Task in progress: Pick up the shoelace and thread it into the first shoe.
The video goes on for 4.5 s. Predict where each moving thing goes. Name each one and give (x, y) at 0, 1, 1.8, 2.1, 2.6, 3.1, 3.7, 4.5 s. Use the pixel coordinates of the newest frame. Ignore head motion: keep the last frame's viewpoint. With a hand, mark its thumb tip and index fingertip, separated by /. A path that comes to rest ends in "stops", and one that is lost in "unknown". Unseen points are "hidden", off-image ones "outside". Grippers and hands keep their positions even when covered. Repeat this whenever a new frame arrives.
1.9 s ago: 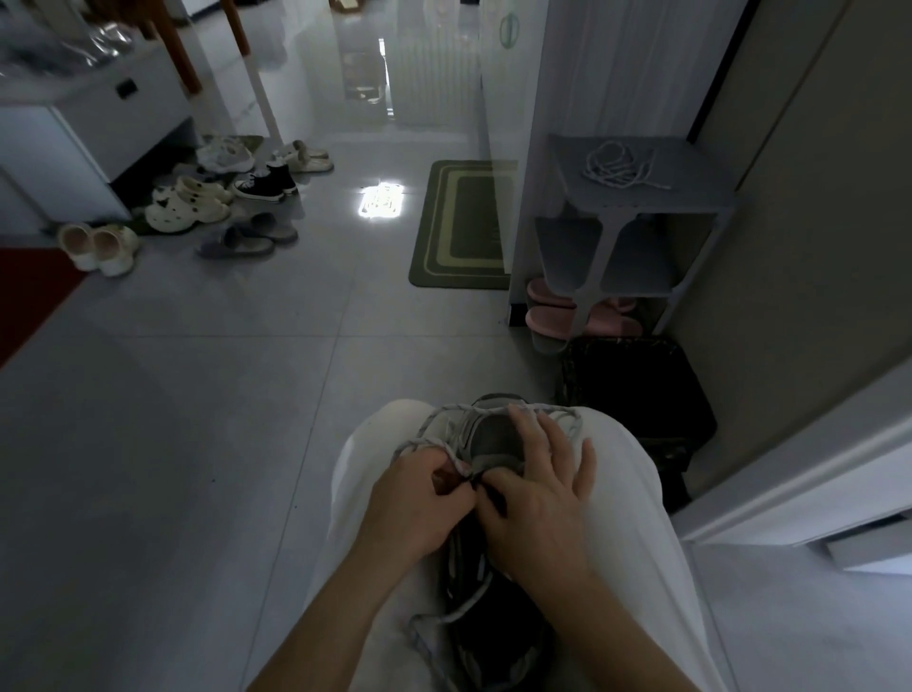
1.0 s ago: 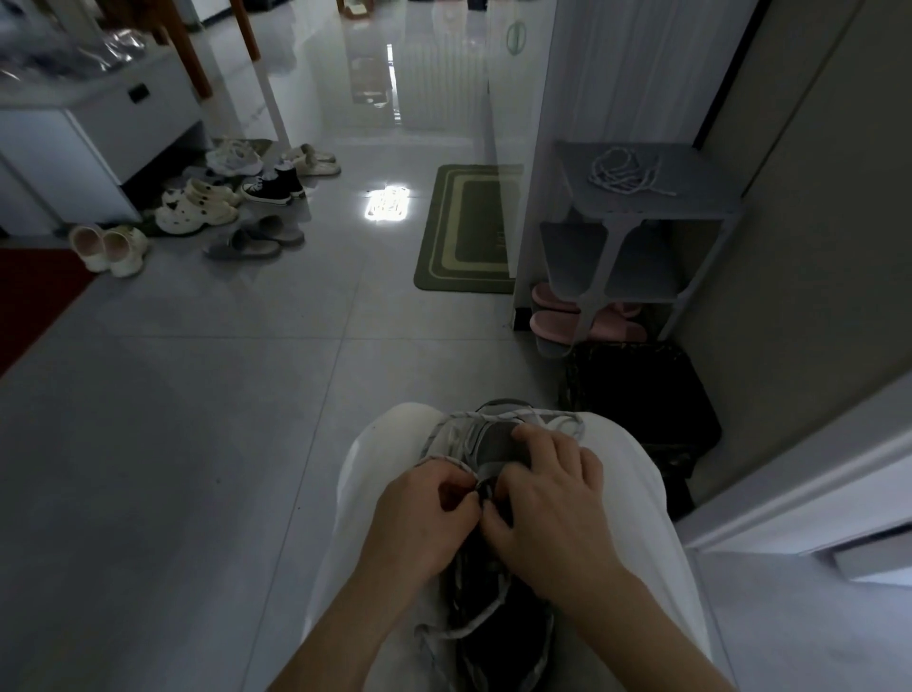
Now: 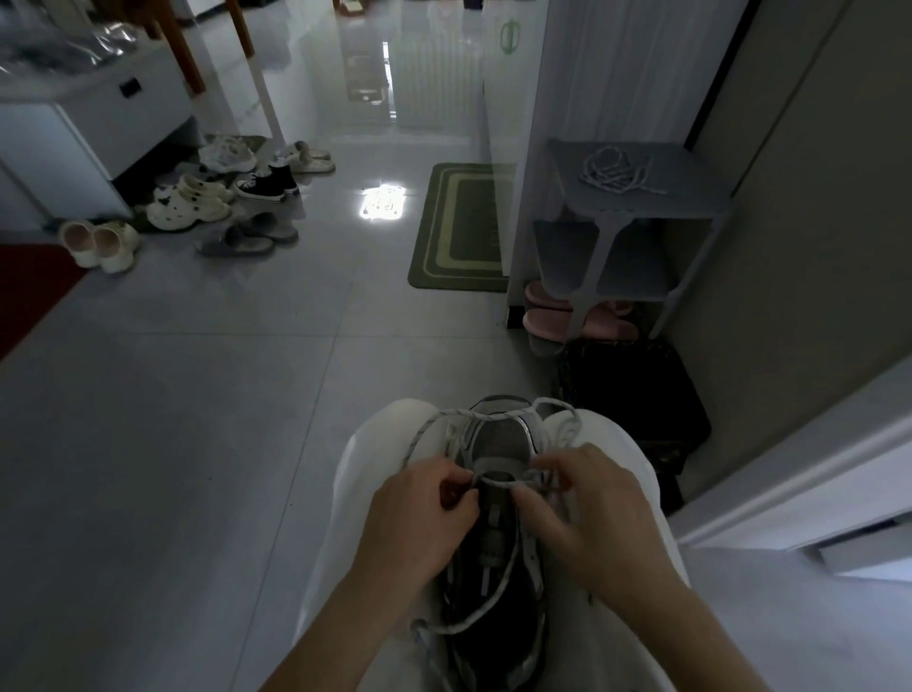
grey and black sneaker: (494, 546) (474, 556) (479, 565) (475, 566) (482, 544) (501, 566) stops
grey speckled shoelace: (492, 479) (462, 443) (469, 444) (466, 446) (474, 508) (536, 412) (509, 464) (481, 507)
left hand: (478, 485)/(478, 466) (469, 476)/(450, 494) (465, 481)/(444, 504) (461, 478)/(445, 503) (444, 469)/(443, 495) (512, 415)/(521, 427) (440, 418)/(444, 413) (486, 438)/(508, 460)
right hand: (510, 498)/(526, 487) (473, 499)/(484, 490) (462, 472)/(487, 472) (469, 516)/(488, 521) (494, 596)/(528, 603) (616, 372)/(628, 436) (577, 411)/(588, 457) outside/(558, 688)

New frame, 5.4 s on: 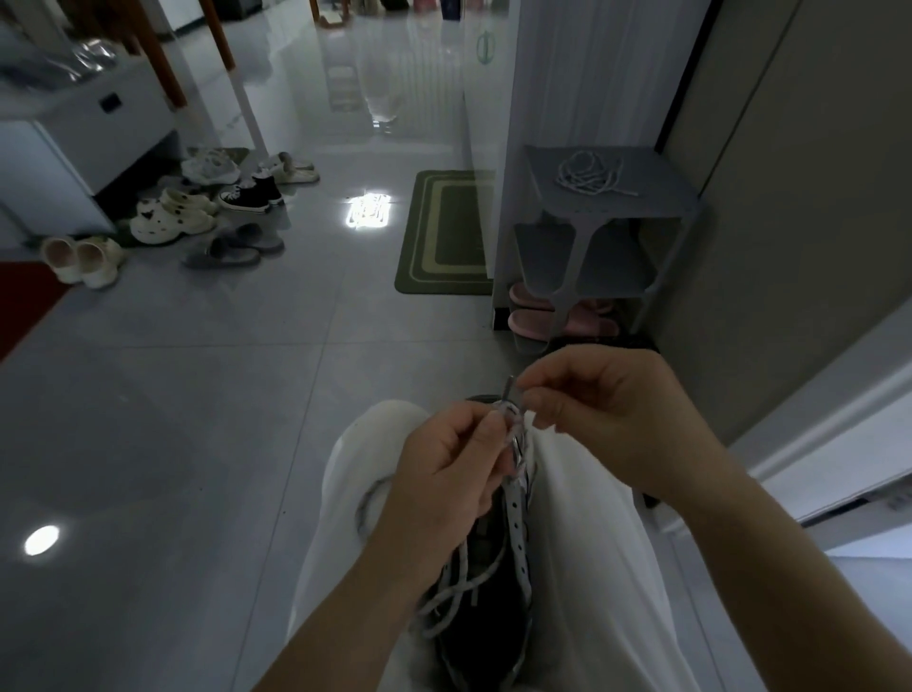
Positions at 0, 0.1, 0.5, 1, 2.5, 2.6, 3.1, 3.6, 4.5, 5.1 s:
grey and black sneaker: (490, 545) (490, 545) (486, 541) (492, 529) (474, 503) (474, 503) (473, 523) (452, 523) (463, 520) (457, 510)
grey speckled shoelace: (510, 428) (515, 429) (455, 491) (473, 472) (474, 416) (456, 402) (431, 456) (455, 462) (440, 491) (472, 404)
left hand: (501, 411)/(520, 437) (506, 412)/(533, 430) (460, 389)/(485, 411) (466, 384)/(492, 400) (448, 369)/(474, 400) (420, 343)/(450, 370) (416, 399)/(423, 420) (436, 448)/(452, 467) (423, 443)/(426, 467) (472, 270)/(495, 294)
right hand: (518, 399)/(517, 387) (516, 394)/(521, 374) (480, 490)/(512, 401) (502, 452)/(523, 390) (484, 376)/(497, 410) (482, 362)/(490, 398) (484, 476)/(473, 455) (455, 518)/(461, 527) (465, 497)/(466, 480) (451, 446)/(468, 487)

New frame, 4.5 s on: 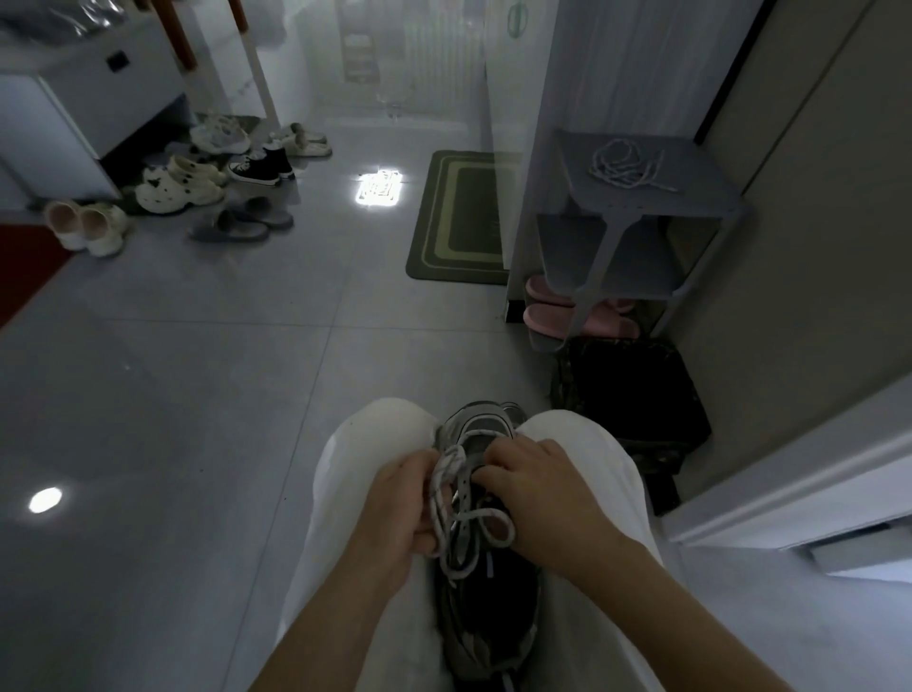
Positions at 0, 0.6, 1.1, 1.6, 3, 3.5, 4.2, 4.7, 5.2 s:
grey and black sneaker: (487, 554) (489, 558) (554, 640) (554, 640) (471, 537) (488, 542) stops
grey speckled shoelace: (456, 507) (502, 424) (533, 445) (563, 410) (520, 494) (489, 465) (520, 449) (516, 491) (512, 499)
left hand: (440, 455)/(445, 484) (515, 278)/(543, 308) (545, 236)/(577, 266) (543, 88)/(581, 127) (485, 435)/(459, 457) (482, 454)/(471, 458) (500, 432)/(497, 430) (506, 456)/(501, 460) (486, 404)/(506, 423)
right hand: (481, 513)/(481, 492) (472, 462)/(487, 506) (501, 526)/(515, 575) outside (484, 557)/(489, 589) (491, 461)/(506, 452) (498, 466)/(530, 474) (516, 544)/(552, 562) (509, 561)/(556, 536)

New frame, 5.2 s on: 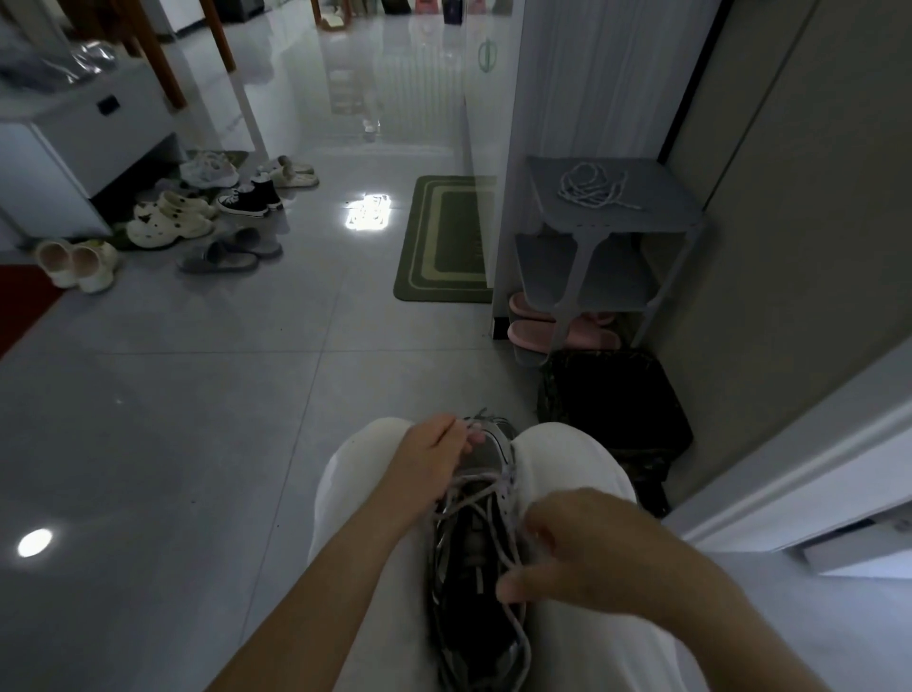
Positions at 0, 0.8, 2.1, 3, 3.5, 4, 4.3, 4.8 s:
grey speckled shoelace: (492, 511) (509, 538) (532, 561) (459, 496) (495, 487) (558, 403) (572, 378) (572, 425)
left hand: (463, 420)/(484, 437) (512, 473)/(529, 474) (414, 457)/(402, 481) (354, 523)/(328, 543) (422, 500)/(409, 503) (547, 397)/(526, 436) (553, 344)/(555, 361) (563, 359)/(552, 334)
right hand: (484, 570)/(532, 544) (492, 432)/(475, 383) (739, 388)/(764, 430) (521, 550)/(567, 570) (615, 444)/(615, 454) (581, 442)/(586, 450) (600, 441)/(590, 463) (615, 461)/(621, 495)

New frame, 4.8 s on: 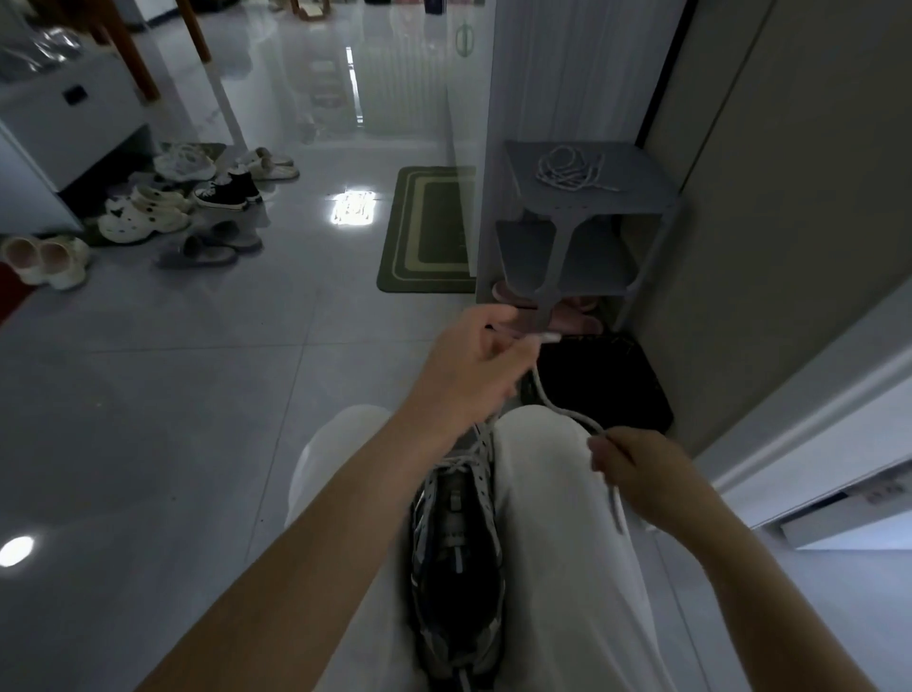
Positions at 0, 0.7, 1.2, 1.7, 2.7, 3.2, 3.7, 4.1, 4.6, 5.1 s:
grey and black sneaker: (457, 546) (460, 558) (477, 551) (481, 549) (460, 545) (457, 542) (462, 551) (463, 548) (455, 548) (452, 547)
grey speckled shoelace: (546, 402) (481, 430) (477, 436) (476, 436) (477, 435) (433, 481) (478, 439) (478, 436) (468, 460) (418, 483)
left hand: (533, 334)/(523, 310) (510, 478)/(493, 500) (472, 487)/(476, 465) (476, 482)/(481, 463) (461, 478)/(463, 478) (351, 496)/(352, 494) (472, 485)/(471, 473) (462, 468)/(458, 466) (449, 466)/(447, 464) (329, 505)/(339, 502)
right hand: (591, 439)/(597, 471) (489, 477)/(483, 487) (491, 477)/(486, 480) (486, 467)/(486, 467) (472, 488)/(485, 462) (476, 481)/(478, 464) (481, 459)/(488, 466) (507, 466)/(491, 418) (448, 500)/(468, 453) (468, 502)/(473, 441)

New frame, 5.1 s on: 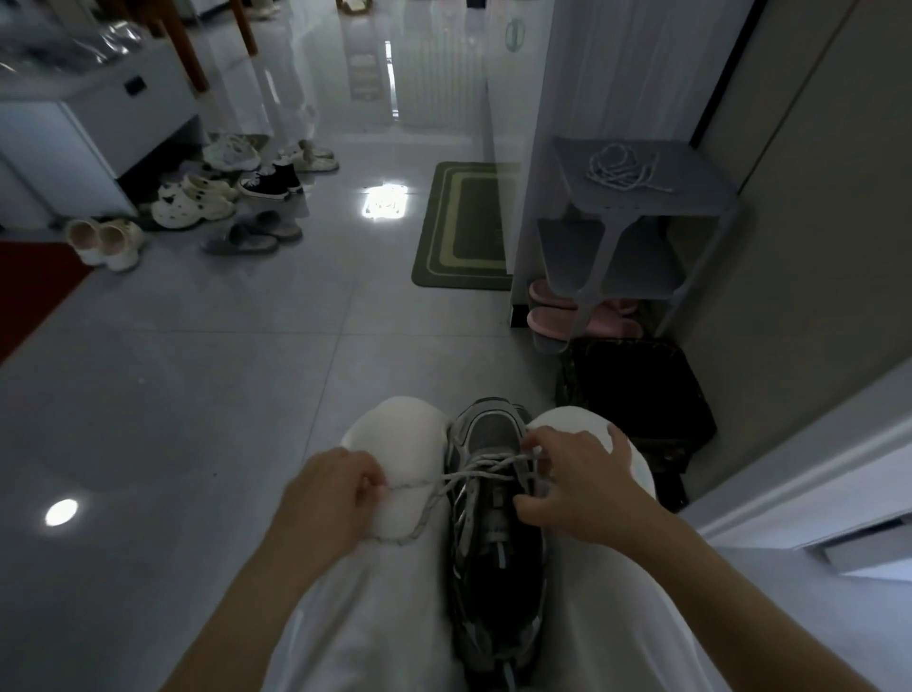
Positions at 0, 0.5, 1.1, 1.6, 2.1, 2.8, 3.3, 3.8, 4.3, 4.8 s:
grey speckled shoelace: (463, 477) (524, 459) (457, 471) (524, 450) (480, 478) (479, 471) (443, 348) (446, 419) (459, 458) (449, 462)
left hand: (375, 492)/(386, 489) (511, 466)/(507, 459) (357, 475)/(359, 478) (512, 464)/(509, 452) (445, 469)/(436, 474) (463, 463)/(451, 467) (356, 358)/(370, 377) (376, 427)/(384, 450) (437, 475)/(437, 483) (442, 466)/(445, 460)
right hand: (515, 499)/(518, 439) (523, 492)/(525, 446) (523, 494)/(544, 469) (528, 454)/(549, 473) (528, 483)/(534, 459) (506, 474)/(488, 462) (505, 334)/(519, 363) (479, 417)/(488, 392) (465, 432)/(472, 438) (449, 446)/(484, 466)

